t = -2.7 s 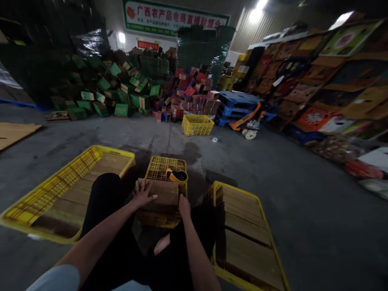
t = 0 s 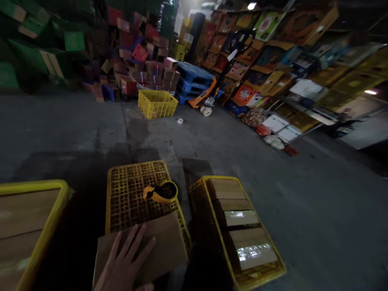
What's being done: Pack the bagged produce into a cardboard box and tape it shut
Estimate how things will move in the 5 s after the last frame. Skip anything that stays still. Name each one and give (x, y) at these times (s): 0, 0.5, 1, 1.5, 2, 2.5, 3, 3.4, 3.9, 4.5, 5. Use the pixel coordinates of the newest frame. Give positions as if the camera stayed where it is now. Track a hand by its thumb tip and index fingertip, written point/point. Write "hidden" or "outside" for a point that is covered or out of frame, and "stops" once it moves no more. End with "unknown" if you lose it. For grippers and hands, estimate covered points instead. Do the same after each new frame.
brown cardboard box: (142, 252) (150, 243) (148, 241) (153, 245) (155, 243) (153, 249) (152, 253) (151, 252) (154, 248) (156, 254) (154, 252)
left hand: (148, 272)/(154, 238) (152, 268)/(155, 232) (144, 251)/(144, 225) (116, 264)/(103, 243) (128, 260)/(114, 244) (109, 263)/(113, 236) (129, 283)/(131, 253) (146, 277)/(147, 253) (140, 269)/(139, 243) (147, 266)/(138, 236) (146, 264)/(129, 238)

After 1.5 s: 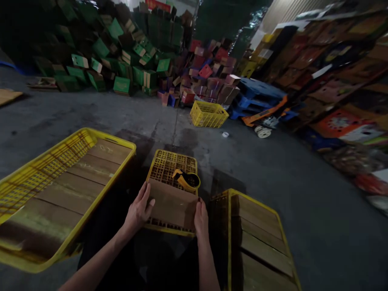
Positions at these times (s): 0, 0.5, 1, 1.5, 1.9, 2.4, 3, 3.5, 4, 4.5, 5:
left hand: (150, 199)/(148, 183) (155, 203)/(153, 187) (147, 196)/(152, 186) (153, 214)/(159, 199) (163, 219)/(167, 206) (161, 212)/(165, 197) (165, 212)/(166, 192) (165, 211)/(160, 190) unknown
right hand: (198, 199)/(196, 196) (197, 201)/(199, 201) (150, 213)/(159, 199) (168, 219)/(171, 206) (187, 224)/(191, 215) (179, 215)/(185, 205) (161, 209)/(164, 194) (188, 217)/(199, 206) (149, 217)/(160, 199) (180, 214)/(187, 201) (157, 225)/(163, 208)

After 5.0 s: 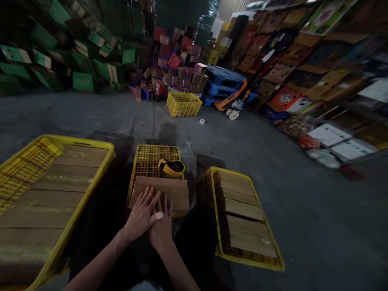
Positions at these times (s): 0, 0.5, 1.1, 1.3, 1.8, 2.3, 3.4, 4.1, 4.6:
brown cardboard box: (159, 197) (160, 196) (158, 198) (158, 198) (162, 195) (162, 194) (161, 195) (157, 190) (166, 193)
left hand: (160, 212)/(158, 191) (146, 204)/(140, 186) (175, 209)/(170, 190) (182, 210)/(183, 192) (158, 197)/(150, 180) (158, 199)/(155, 181) (160, 202)/(157, 186) (151, 197)/(148, 177) (182, 217)/(184, 191)
right hand: (150, 212)/(153, 196) (181, 203)/(186, 192) (190, 192)/(182, 193) (189, 193)/(180, 193) (174, 195)/(179, 185) (160, 196)/(163, 183) (160, 203)/(162, 190) unknown

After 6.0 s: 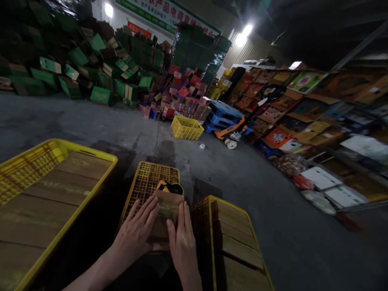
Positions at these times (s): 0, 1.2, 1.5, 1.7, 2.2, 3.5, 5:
left hand: (156, 237)/(161, 206) (152, 237)/(160, 226) (153, 237)/(157, 232) (152, 237)/(156, 234) (152, 233)/(158, 218) (171, 235)/(179, 213) unknown
right hand: (170, 223)/(183, 205) (163, 242)/(166, 219) (153, 226)/(152, 204) (150, 216)/(152, 195) (154, 246)/(152, 221) (188, 232)/(182, 216) (180, 211)/(179, 198)

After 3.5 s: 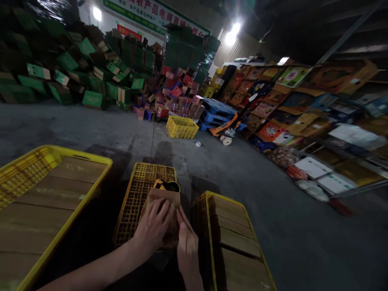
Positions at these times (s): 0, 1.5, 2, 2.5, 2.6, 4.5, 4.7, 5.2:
brown cardboard box: (161, 216) (155, 211) (162, 216) (162, 215) (160, 216) (153, 225) stops
right hand: (183, 223)/(177, 209) (175, 205)/(174, 193) (174, 208)/(173, 195) (161, 208)/(164, 196) (152, 211)/(160, 194) (183, 234)/(177, 225) (178, 233)/(183, 223) (166, 236)/(176, 221)

